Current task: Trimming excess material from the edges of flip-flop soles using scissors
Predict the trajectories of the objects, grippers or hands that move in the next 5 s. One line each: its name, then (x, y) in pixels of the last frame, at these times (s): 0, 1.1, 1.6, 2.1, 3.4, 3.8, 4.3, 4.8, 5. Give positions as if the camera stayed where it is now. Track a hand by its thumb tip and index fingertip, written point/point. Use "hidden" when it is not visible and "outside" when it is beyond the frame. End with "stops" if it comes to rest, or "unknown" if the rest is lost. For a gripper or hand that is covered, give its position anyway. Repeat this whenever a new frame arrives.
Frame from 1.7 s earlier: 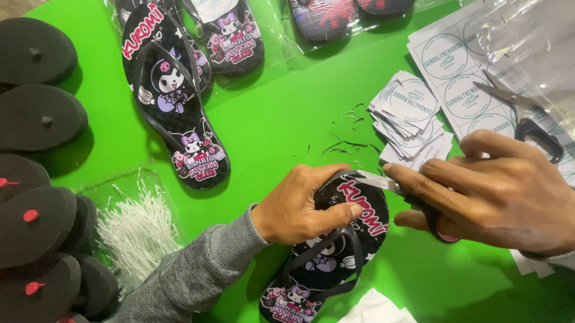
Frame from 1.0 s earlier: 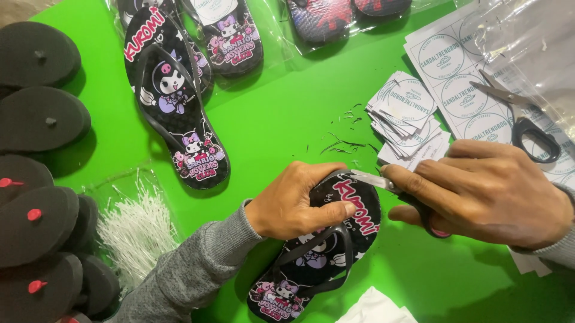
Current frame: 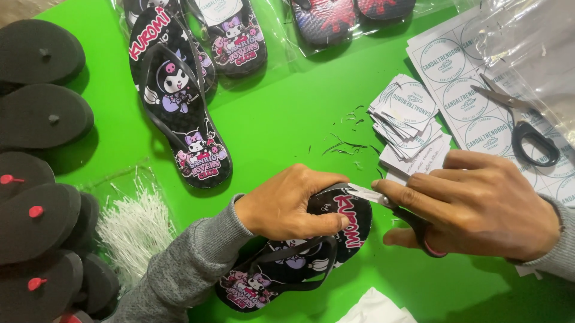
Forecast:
black Kuromi flip-flop: (299, 253) (297, 257) (297, 259) (297, 260) (325, 242) (326, 243) (322, 249) stops
scissors with black and pink handles: (395, 208) (395, 212) (402, 216) (403, 220) (408, 192) (410, 192) (409, 193) stops
left hand: (349, 221)/(342, 213) (348, 228)/(341, 218) (348, 236)/(338, 225) (347, 239)/(338, 227) (355, 198)/(360, 183) (356, 201)/(361, 188) (358, 210)/(356, 201) stops
right hand: (388, 241)/(382, 184) (388, 243)/(384, 192) (401, 246)/(382, 194) (406, 255)/(377, 197) (386, 215)/(383, 160) (392, 215)/(386, 162) (401, 214)/(389, 165) (401, 217)/(389, 167) (404, 223)/(390, 170)

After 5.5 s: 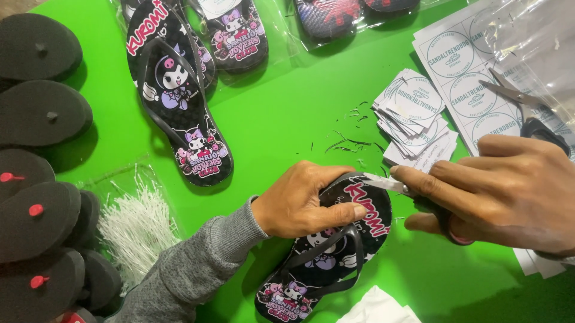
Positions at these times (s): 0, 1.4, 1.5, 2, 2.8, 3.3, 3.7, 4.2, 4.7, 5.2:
black Kuromi flip-flop: (324, 249) (322, 251) (321, 252) (318, 256) (311, 263) (311, 263) (309, 263) (313, 255) (319, 253) (319, 253)
scissors with black and pink handles: (416, 196) (409, 201) (408, 203) (411, 206) (412, 220) (413, 219) (413, 215) (429, 208) (413, 213) (414, 213)
left hand: (364, 213)/(359, 204) (365, 220)/(359, 209) (366, 221)/(360, 212) (365, 227)/(350, 217) (367, 240)/(349, 226) (367, 240)/(348, 225) (368, 240)/(347, 226) (365, 229)/(358, 217) (365, 227)/(359, 217) (366, 226)/(353, 218)
right hand: (408, 227)/(398, 169) (401, 236)/(388, 173) (403, 235)/(389, 176) (410, 240)/(388, 179) (409, 257)/(388, 192) (411, 252)/(390, 192) (418, 242)/(396, 193) (418, 258)/(405, 186) (396, 249)/(389, 188) (401, 250)/(390, 183)

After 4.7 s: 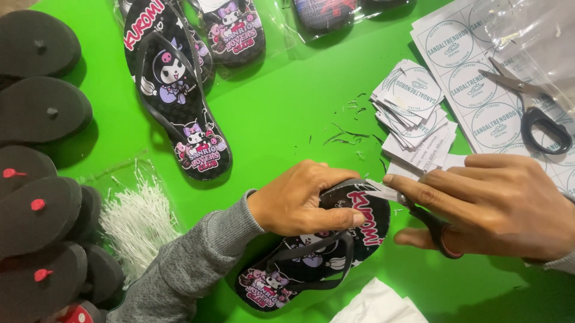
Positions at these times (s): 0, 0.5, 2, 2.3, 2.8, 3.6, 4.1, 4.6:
black Kuromi flip-flop: (317, 246) (317, 246) (314, 252) (314, 254) (310, 254) (301, 152) (300, 66) (276, 131)
scissors with black and pink handles: (411, 205) (413, 206) (412, 208) (415, 206) (414, 204) (459, 168) (395, 144) (461, 105)
left hand: (363, 219)/(357, 209) (364, 218)/(351, 211) (364, 226)/(346, 215) (365, 228)/(348, 218) (365, 229)/(346, 218) (300, 140)/(317, 84) (330, 122)/(206, 10) (372, 237)/outside
right hand: (395, 242)/(388, 180) (400, 243)/(389, 176) (414, 249)/(390, 181) (419, 239)/(392, 181) (422, 219)/(391, 176) (426, 206)/(421, 133) (339, 174)/(374, 117) (374, 157)/(395, 97)

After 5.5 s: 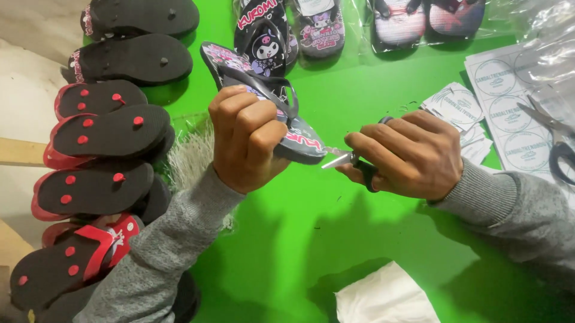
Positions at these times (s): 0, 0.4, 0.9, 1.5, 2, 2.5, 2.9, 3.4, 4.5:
black Kuromi flip-flop: (268, 100) (283, 109) (284, 109) (281, 109) (279, 107) (280, 108) (277, 108) (275, 106) (273, 105)
scissors with black and pink handles: (359, 161) (357, 164) (356, 166) (354, 167) (354, 168) (352, 171) (351, 171) stops
left hand: (283, 124)/(279, 129) (323, 140)/(293, 135) (302, 132)/(292, 134) (302, 133)/(295, 134) (295, 133)/(299, 137) (297, 135)/(302, 139) (291, 136)/(302, 139) (288, 138)/(304, 141) (295, 139)/(310, 145)
right hand: (338, 167)/(352, 142) (347, 169)/(349, 143) (352, 168)/(347, 141) (346, 171)/(348, 139) (336, 171)/(347, 142) (331, 182)/(348, 147) (334, 181)/(349, 148) (335, 183)/(350, 153) (331, 190)/(352, 159)

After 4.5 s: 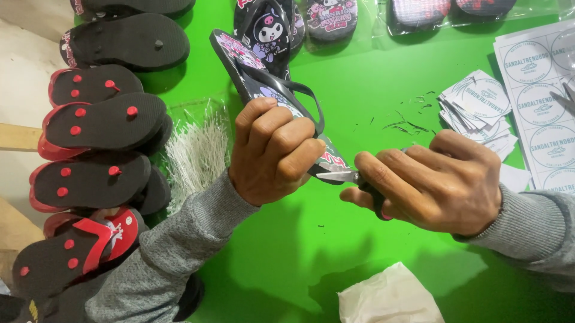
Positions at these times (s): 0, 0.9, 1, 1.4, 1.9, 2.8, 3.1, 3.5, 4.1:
black Kuromi flip-flop: (276, 99) (270, 95) (273, 92) (308, 111) (314, 120) (312, 120) (315, 120) (315, 120) (310, 129)
scissors with black and pink handles: (359, 178) (376, 161) (373, 163) (368, 177) (364, 180) (362, 178) (362, 180) (362, 182) (373, 211)
left hand: (300, 136)/(317, 145) (291, 125)/(279, 130) (274, 131)/(276, 140) (290, 145)/(289, 155) (322, 150)/(287, 147) (342, 163)/(292, 138) (333, 155)/(295, 141) (324, 150)/(298, 142) (320, 160)/(300, 160)
right hand: (340, 194)/(363, 160) (355, 172)/(368, 141) (361, 168)/(363, 139) (345, 164)/(359, 147) (366, 171)/(363, 147) (367, 175)/(362, 147) (366, 174)/(358, 147) (366, 174)/(358, 149) (386, 216)/(376, 171)

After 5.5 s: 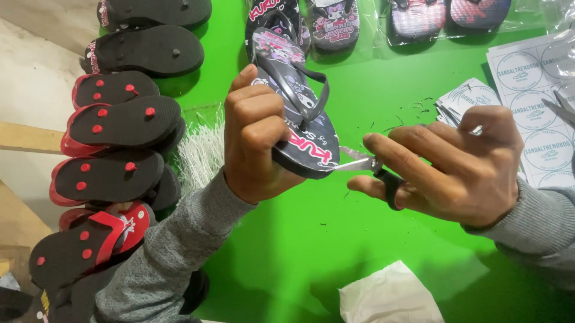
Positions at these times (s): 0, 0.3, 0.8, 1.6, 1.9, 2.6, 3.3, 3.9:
black Kuromi flip-flop: (296, 106) (317, 124) (328, 131) (327, 130) (325, 130) (329, 127) (341, 133) (337, 136)
scissors with black and pink handles: (377, 166) (374, 172) (369, 180) (365, 183) (364, 184) (373, 161) (372, 170) (370, 176)
left hand: (320, 136)/(283, 132) (350, 168)/(289, 138) (348, 169)/(296, 138) (349, 171)/(299, 141) (350, 171)/(299, 141) (348, 174)/(282, 120) (350, 183)/(294, 126) (351, 182)/(295, 128)
right hand: (348, 185)/(371, 141) (369, 177)/(366, 138) (369, 172)/(366, 145) (369, 186)/(364, 151) (372, 184)/(367, 152) (355, 173)/(368, 133) (373, 173)/(377, 138) (375, 175)/(366, 141)

